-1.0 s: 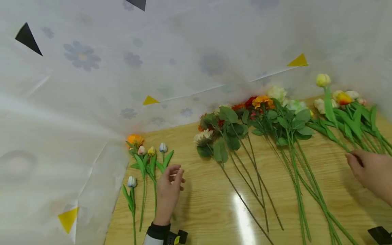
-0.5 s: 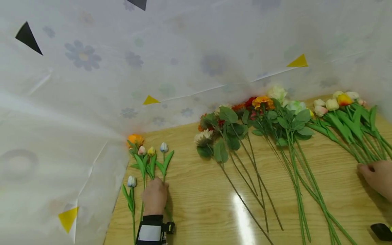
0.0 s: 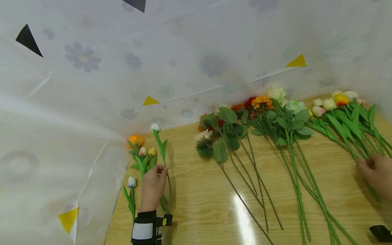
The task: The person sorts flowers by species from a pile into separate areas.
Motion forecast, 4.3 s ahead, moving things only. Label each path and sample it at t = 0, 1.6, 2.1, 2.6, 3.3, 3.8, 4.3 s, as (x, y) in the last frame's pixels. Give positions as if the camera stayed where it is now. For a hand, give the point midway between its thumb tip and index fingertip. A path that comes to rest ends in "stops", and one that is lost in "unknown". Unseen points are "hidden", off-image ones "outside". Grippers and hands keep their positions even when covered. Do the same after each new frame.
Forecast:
blue-white tulip: (164, 160) (353, 133) (341, 134) (336, 138) stops
orange rose: (143, 167) (143, 167) (151, 178) (149, 160) (156, 146) (206, 137) (244, 128)
pink tulip: (144, 171) (144, 171) (144, 171) (146, 157) (148, 174) stops
left hand: (170, 170) (176, 174) (160, 193) (164, 176) (170, 167) (225, 172) (235, 168)
right hand: (364, 163) (361, 159) (356, 165) (354, 159) (338, 158) (263, 183) (271, 182)

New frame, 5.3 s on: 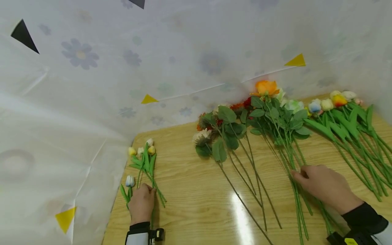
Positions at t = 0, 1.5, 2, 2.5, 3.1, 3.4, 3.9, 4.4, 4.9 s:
yellow tulip: (153, 181) (309, 124) (332, 134) (353, 144) stops
white tulip: (142, 171) (142, 171) (142, 173) (145, 156) (166, 146) (160, 146) (223, 140) (291, 138) (344, 144)
pink tulip: (149, 174) (149, 174) (149, 174) (153, 157) (168, 137) (183, 145) stops
left hand: (154, 191) (199, 171) (162, 191) (161, 178) (178, 169) (174, 167) (233, 175) (249, 176) (194, 160)
right hand: (300, 181) (325, 163) unknown

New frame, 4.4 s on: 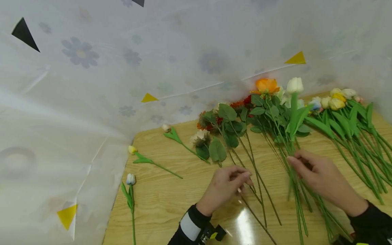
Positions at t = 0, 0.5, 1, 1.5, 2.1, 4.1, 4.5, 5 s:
white tulip: (292, 136) (344, 142) (341, 145) stops
pink tulip: (184, 144) (184, 144) (182, 146) (177, 148) (179, 135) (347, 133) stops
blue-white tulip: (132, 210) (132, 210) (132, 210) (132, 210) (132, 210) (138, 191) (183, 168) (246, 174)
left hand: (249, 174) (194, 158) (192, 157) (187, 163) (197, 158) (141, 191) (186, 165) (248, 171)
right hand: (294, 166) (354, 162) (352, 163) (352, 160) (319, 161) (365, 166) (303, 172) (261, 196)

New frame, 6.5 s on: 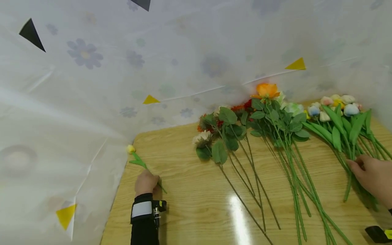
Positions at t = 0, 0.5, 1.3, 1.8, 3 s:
yellow tulip: (147, 169) (154, 146) (267, 149) (346, 134) (352, 143)
left hand: (158, 182) (170, 167) (268, 193) (236, 192) unknown
right hand: (359, 165) (329, 160) (274, 174) (353, 155) unknown

